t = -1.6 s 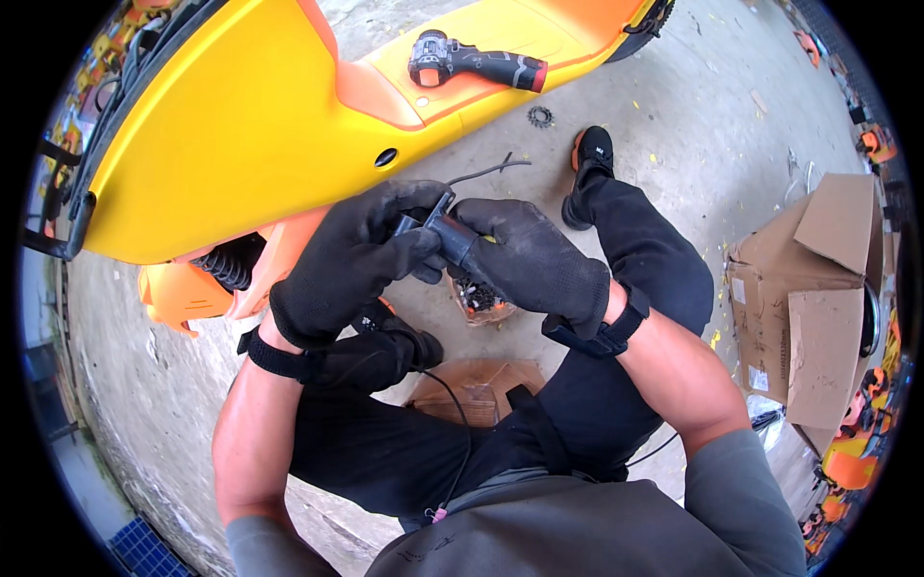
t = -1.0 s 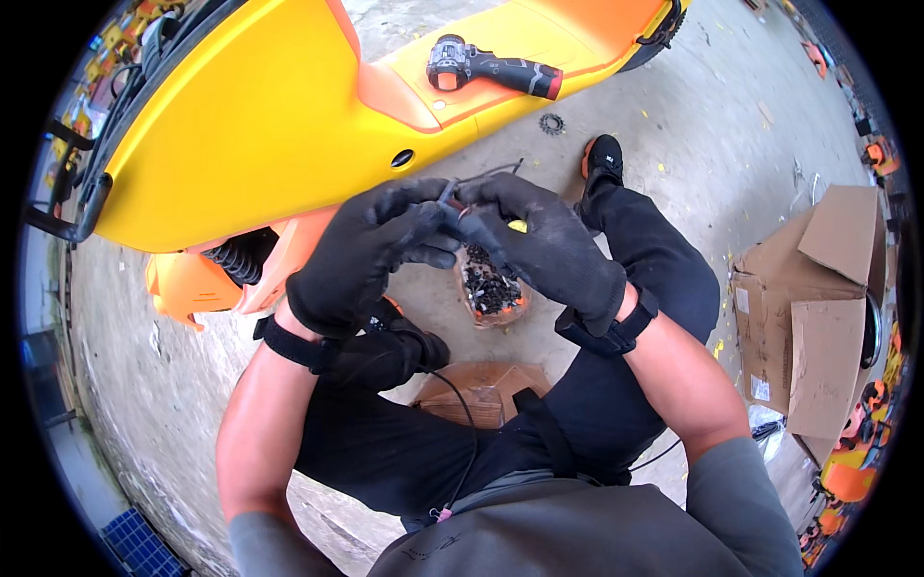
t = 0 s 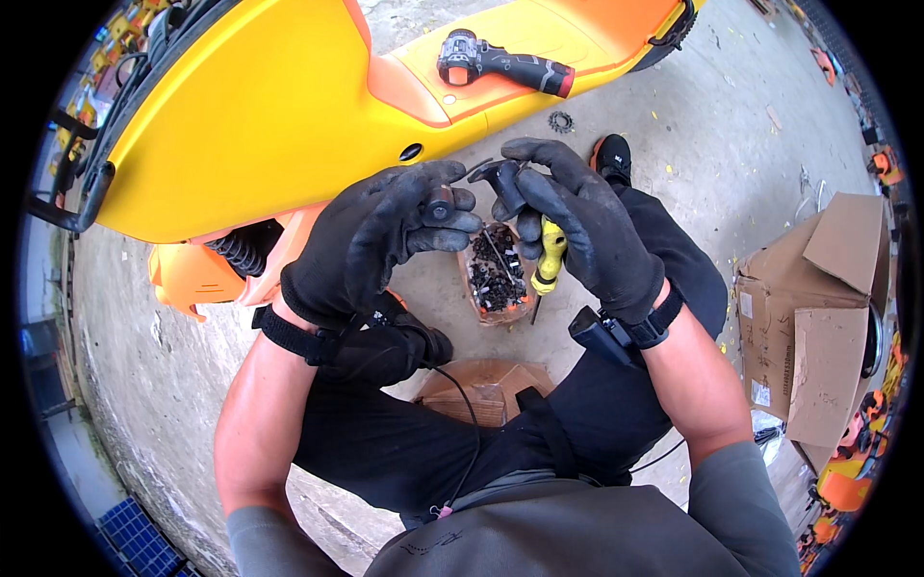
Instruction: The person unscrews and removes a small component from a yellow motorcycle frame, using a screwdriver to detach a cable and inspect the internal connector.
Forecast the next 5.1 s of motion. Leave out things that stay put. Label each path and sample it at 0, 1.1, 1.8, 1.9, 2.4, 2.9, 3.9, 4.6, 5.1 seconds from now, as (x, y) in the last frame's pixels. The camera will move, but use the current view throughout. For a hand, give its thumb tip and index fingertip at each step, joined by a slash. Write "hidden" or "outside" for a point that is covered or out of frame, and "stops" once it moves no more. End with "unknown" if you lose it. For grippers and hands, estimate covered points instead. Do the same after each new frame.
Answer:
black cylindrical connector with cable: (439, 208) (446, 201) (448, 204) (448, 206) (467, 216) (462, 207) (466, 205) (466, 217) (467, 220)
black flanged plastic housing: (501, 180) (510, 168) (493, 192) (488, 196) (507, 181) (498, 208) (485, 245) (494, 252) (498, 257)
yellow-handled screwdriver: (549, 260) (550, 255) (546, 264) (545, 266) (550, 253) (546, 264) (542, 283) stops
left hand: (414, 185)/(451, 167) (447, 197)/(456, 165) (418, 178)/(450, 176) (417, 180)/(454, 182) (453, 213)/(457, 155) (441, 223)/(454, 139) (447, 221)/(465, 158) (448, 236)/(466, 196) (460, 237)/(476, 196)
right hand: (526, 173)/(503, 157) (536, 171)/(512, 161) (521, 185)/(503, 189) (517, 185)/(499, 192) (530, 180)/(516, 179) (512, 205)/(486, 182) (482, 226)/(466, 214) (493, 212)/(475, 223) (490, 220)/(476, 226)

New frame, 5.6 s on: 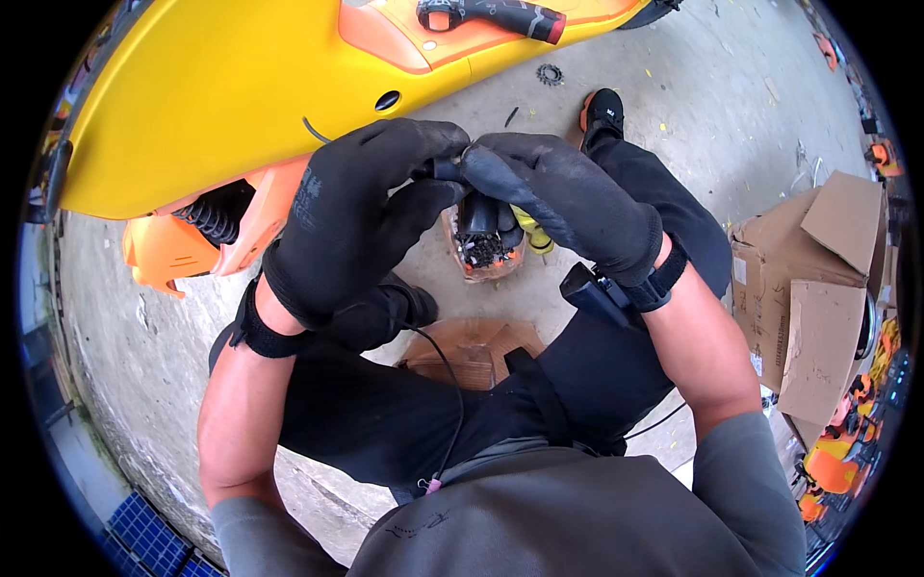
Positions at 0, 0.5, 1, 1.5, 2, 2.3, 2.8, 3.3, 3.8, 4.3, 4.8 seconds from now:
black cylindrical connector with cable: (445, 169) (446, 161) (411, 144) (405, 148) (405, 147) (417, 149) (407, 158) (394, 125) (419, 125) (456, 143) (444, 146)
black flanged plastic housing: (479, 213) (478, 211) (450, 59) (420, 40) (433, 27) stops
yellow-handled screwdriver: (534, 234) (535, 231) (509, 102) (481, 79) (501, 42) outside (405, 41) (416, 56) stops
left hand: (429, 193)/(458, 142) (425, 186)/(446, 139) (399, 165)/(406, 132) (394, 173)/(398, 130) (396, 170)/(398, 132) (416, 164)/(415, 133) (401, 177)/(399, 142) (380, 152)/(386, 107) (413, 150)/(418, 103) (434, 175)/(449, 128) (416, 170)/(449, 115)
right hand: (466, 166)/(455, 186) (476, 177)/(459, 172) (449, 56)/(454, 52) (424, 42)/(433, 27) outside (510, 8)/outside (409, 49)/(422, 53) (436, 29)/(439, 39) (442, 86)/(451, 140) (486, 116)/(465, 176) (464, 149)/(444, 181)

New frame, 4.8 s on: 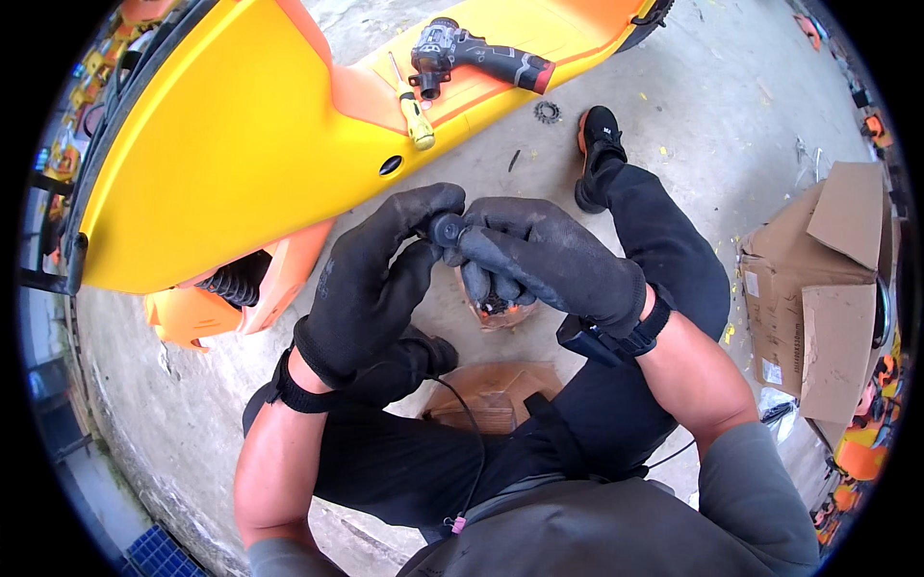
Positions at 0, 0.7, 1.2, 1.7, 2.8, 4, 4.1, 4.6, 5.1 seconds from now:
black cylindrical connector with cable: (448, 229) (451, 226) (461, 240) (466, 245) (479, 243) (462, 223) (460, 231) (454, 229) (445, 251)
left hand: (424, 253)/(449, 198) (444, 262)/(446, 202) (460, 280)/(451, 226) (458, 319)/(460, 260) (431, 244)/(464, 238) (434, 250)/(445, 194) (442, 257)/(453, 204) (428, 258)/(442, 210) (447, 262)/(440, 239)
right hand: (466, 236)/(451, 263) (464, 215)/(455, 243) (479, 221)/(449, 249) (458, 286)/(450, 213) (495, 201)/(447, 229) (488, 186)/(457, 243) (485, 189)/(456, 252) (484, 176)/(457, 260) (452, 246)/(440, 254)

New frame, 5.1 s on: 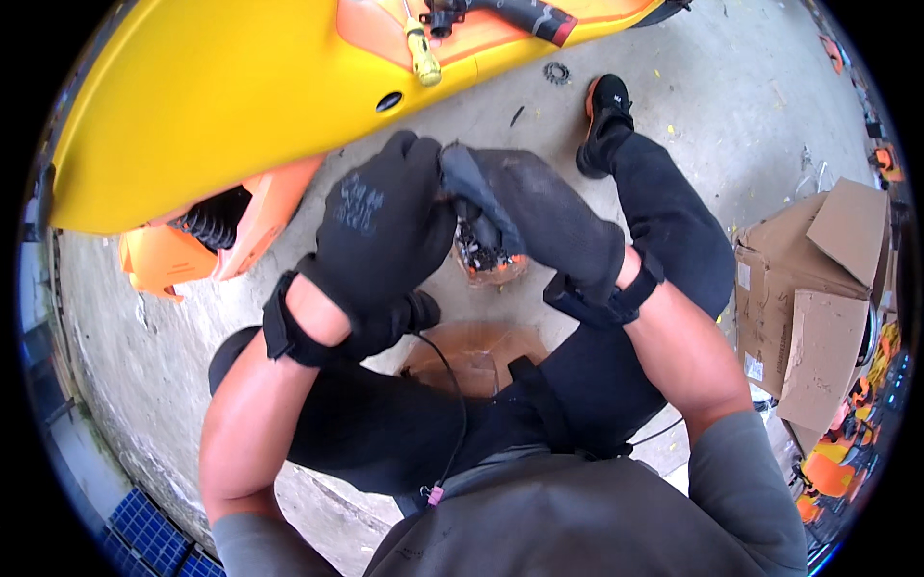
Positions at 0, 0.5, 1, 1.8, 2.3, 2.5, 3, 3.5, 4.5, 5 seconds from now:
black cylindrical connector with cable: (443, 188) hidden hidden (454, 180) (460, 173) (463, 169) (471, 160) (471, 150) stops
left hand: (443, 201)/(439, 174) (450, 163)/(432, 157) (495, 213)/(485, 208) (426, 171)/(419, 167) (471, 181)/(448, 181) (504, 214)/(499, 195) (483, 192)/(470, 178) (469, 189)/(474, 136) (457, 179)/(464, 125) (444, 183)/(458, 127)
right hand: (453, 180)/(436, 191) (435, 145)/(429, 128) (445, 181)/(456, 183) (449, 131)/(449, 169) (436, 155)/(448, 161) (440, 182)/(444, 174) (489, 122)/(484, 132) (501, 125)/(483, 128) (493, 172)/(474, 119) (489, 167)/(470, 119)

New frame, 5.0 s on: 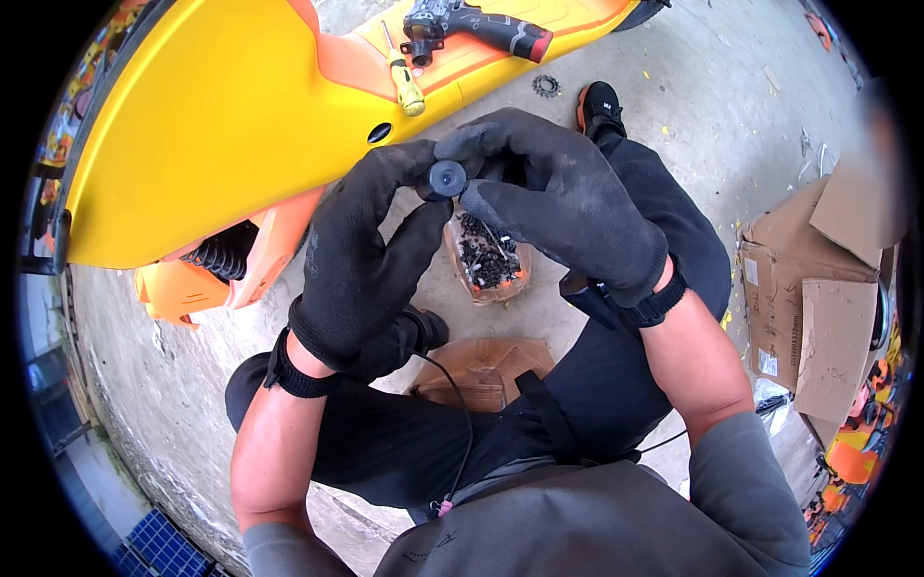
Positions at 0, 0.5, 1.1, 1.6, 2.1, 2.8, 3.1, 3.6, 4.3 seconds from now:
black cylindrical connector with cable: (448, 179) (439, 188) (440, 200) (432, 193) (423, 199) (424, 198) (429, 200) (437, 196) (440, 197)
left hand: (430, 212)/(437, 159) (441, 219)/(436, 177) (440, 239)/(447, 194) (437, 228)/(442, 191) (437, 235)/(437, 214) (425, 227)/(435, 189) (434, 228)/(444, 184) (441, 227)/(430, 211) (445, 229)/(445, 202)
right hand: (464, 197)/(446, 151) (460, 204)/(452, 174) (457, 184)/(465, 173) (441, 194)/(462, 180) (439, 197)/(456, 181) (439, 195)/(456, 192) (440, 198)/(458, 197) (445, 198)/(465, 198) (451, 206)/(458, 203)

